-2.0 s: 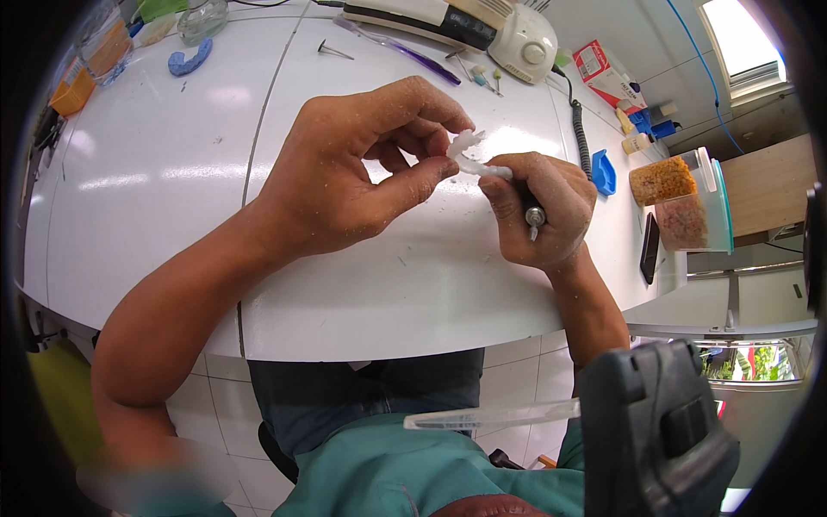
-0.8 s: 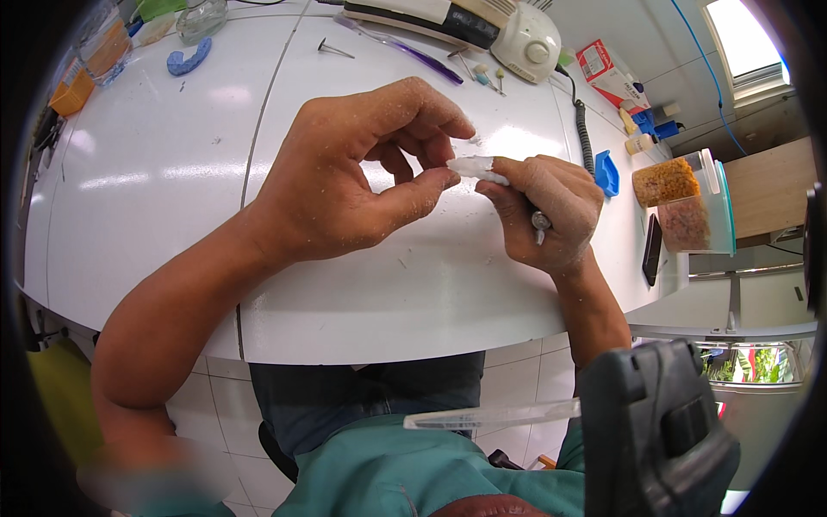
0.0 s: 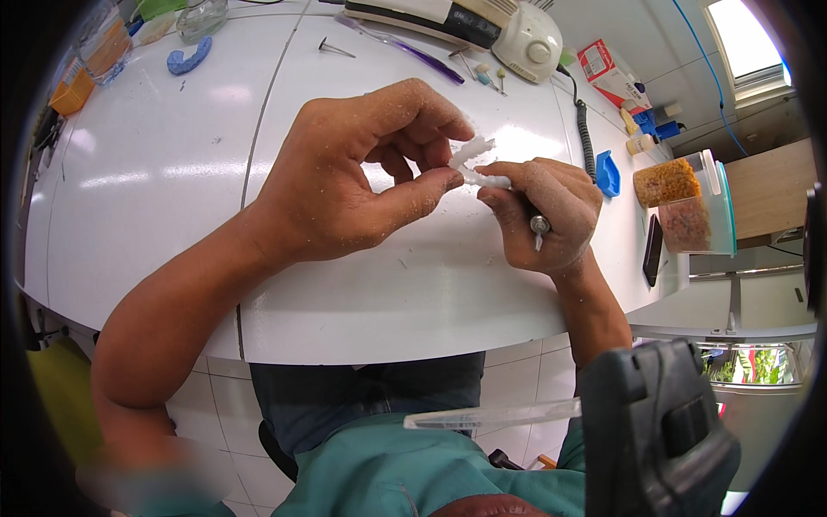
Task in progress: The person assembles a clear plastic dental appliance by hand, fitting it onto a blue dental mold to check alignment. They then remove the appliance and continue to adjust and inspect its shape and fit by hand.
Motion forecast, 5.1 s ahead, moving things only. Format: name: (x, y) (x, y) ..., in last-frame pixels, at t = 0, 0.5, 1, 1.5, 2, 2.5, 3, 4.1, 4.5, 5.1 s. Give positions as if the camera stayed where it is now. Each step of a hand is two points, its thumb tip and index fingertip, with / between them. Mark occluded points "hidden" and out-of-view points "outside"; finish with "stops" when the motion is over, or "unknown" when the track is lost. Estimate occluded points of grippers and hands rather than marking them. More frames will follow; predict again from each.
clear plastic dental appliance: (469, 171) (465, 173) (484, 197) (485, 200) (489, 202) (489, 206) stops
dental rotary handpiece: (538, 221) (536, 207) (520, 198) (514, 196) (518, 193) (513, 198) stops
left hand: (439, 183)/(460, 136) (438, 184)/(453, 148) (450, 206)/(460, 180) (450, 211)/(460, 181) (458, 211)/(463, 185) (456, 215)/(461, 193) stops
right hand: (474, 192)/(484, 178) (457, 216)/(504, 196) (444, 234)/(505, 189) (443, 225)/(502, 190) (451, 218)/(504, 187) (439, 242)/(501, 197) (440, 249)/(500, 201) (440, 242)/(501, 203) unknown

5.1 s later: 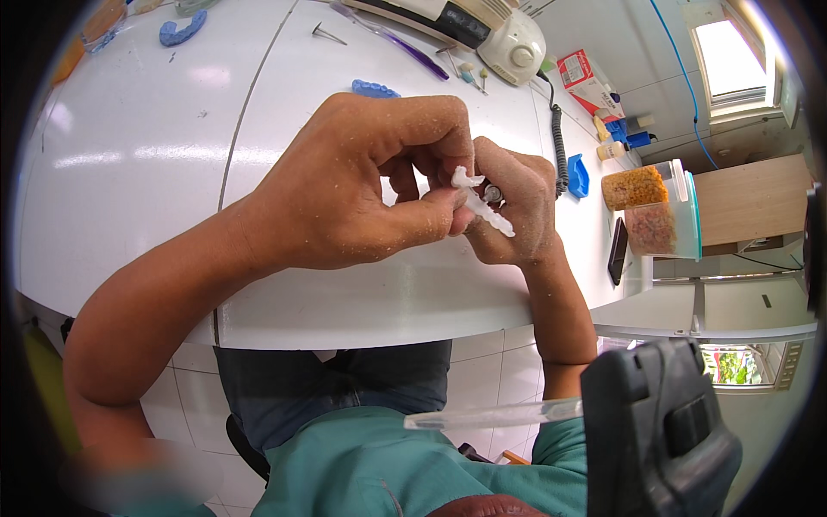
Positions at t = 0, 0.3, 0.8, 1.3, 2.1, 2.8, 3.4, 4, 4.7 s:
clear plastic dental appliance: (472, 198) (471, 197) (471, 198) (469, 199) (461, 163) (460, 173) (462, 157) (457, 141) (466, 189)
dental rotary handpiece: (492, 195) (492, 196) (493, 197) (490, 196) (569, 176) (518, 202) (556, 186) (532, 203) (501, 180)
left hand: (445, 205)/(448, 184) (444, 202)/(450, 185) (442, 201)/(448, 184) (440, 203)/(446, 186) (430, 165)/(438, 146) (429, 182)/(442, 166) (432, 168)/(437, 141) (429, 158)/(431, 129) (439, 189)/(449, 159)
right hand: (418, 227)/(478, 194) (419, 226)/(478, 195) (418, 226)/(478, 197) (420, 227)/(475, 197) (515, 221)/(528, 155) (470, 186)/(467, 174) (507, 140)/(510, 161) (478, 166)/(489, 149) (413, 228)/(488, 182)

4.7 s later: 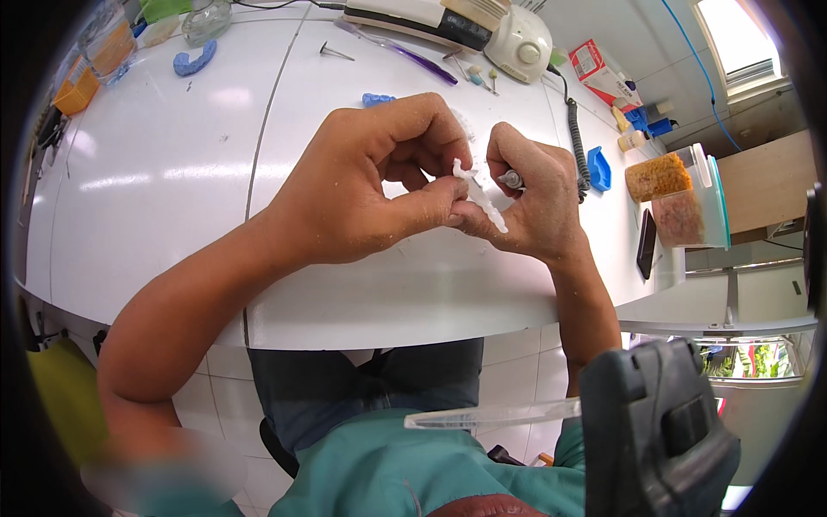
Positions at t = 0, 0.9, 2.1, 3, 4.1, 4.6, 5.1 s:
clear plastic dental appliance: (474, 191) (470, 175) (454, 183) (480, 197) stops
dental rotary handpiece: (512, 180) (521, 193) (525, 150) (510, 165) (508, 168) (505, 172) (514, 172)
left hand: (449, 193)/(455, 163) (454, 172)/(455, 158) (459, 166)/(465, 142) (477, 190)/(486, 153) (475, 191)/(478, 158) (475, 191)/(479, 163) (475, 198)/(485, 165)
right hand: (429, 232)/(501, 183) (457, 197)/(478, 178) (496, 162)/(501, 136) (469, 190)/(497, 169) (464, 204)/(499, 175) (462, 213)/(496, 179) (456, 204)/(503, 177)

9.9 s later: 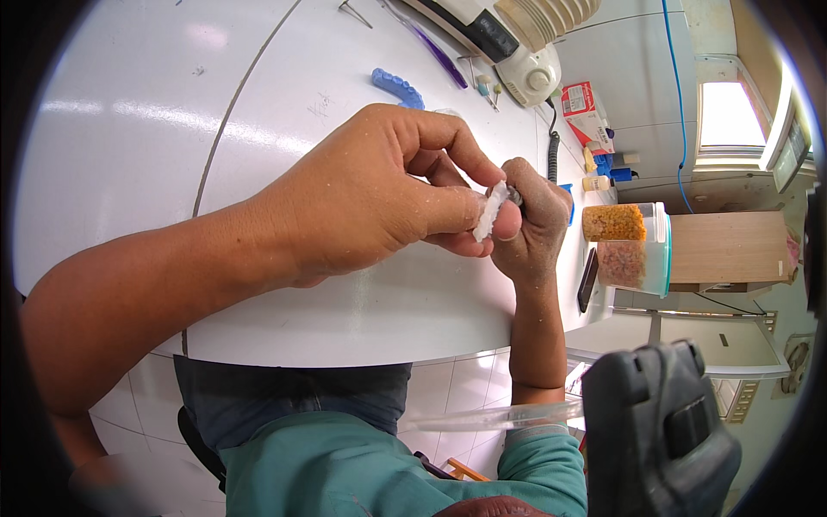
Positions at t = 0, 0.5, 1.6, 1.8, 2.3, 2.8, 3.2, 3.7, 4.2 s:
clear plastic dental appliance: (490, 212) (489, 212) (489, 212) (491, 210) (483, 205) (475, 201) (466, 206) (471, 203) (478, 189)
dental rotary handpiece: (514, 196) (512, 195) (511, 197) (517, 194) (511, 196) (566, 213) (537, 221) (550, 203) (528, 191)
left hand: (492, 212)/(495, 192) (490, 212)/(491, 190) (493, 212)/(493, 189) (487, 212)/(491, 185) (494, 209)/(497, 169) (484, 200)/(492, 159) (469, 199)/(483, 164) (478, 203)/(487, 167) (479, 185)/(484, 145)
right hand: (462, 213)/(495, 203) (462, 211)/(493, 204) (469, 214)/(495, 207) (478, 225)/(500, 202) (451, 222)/(496, 197) (487, 197)/(518, 168) (483, 183)/(493, 180) (510, 172)/(516, 177) (485, 198)/(496, 167)

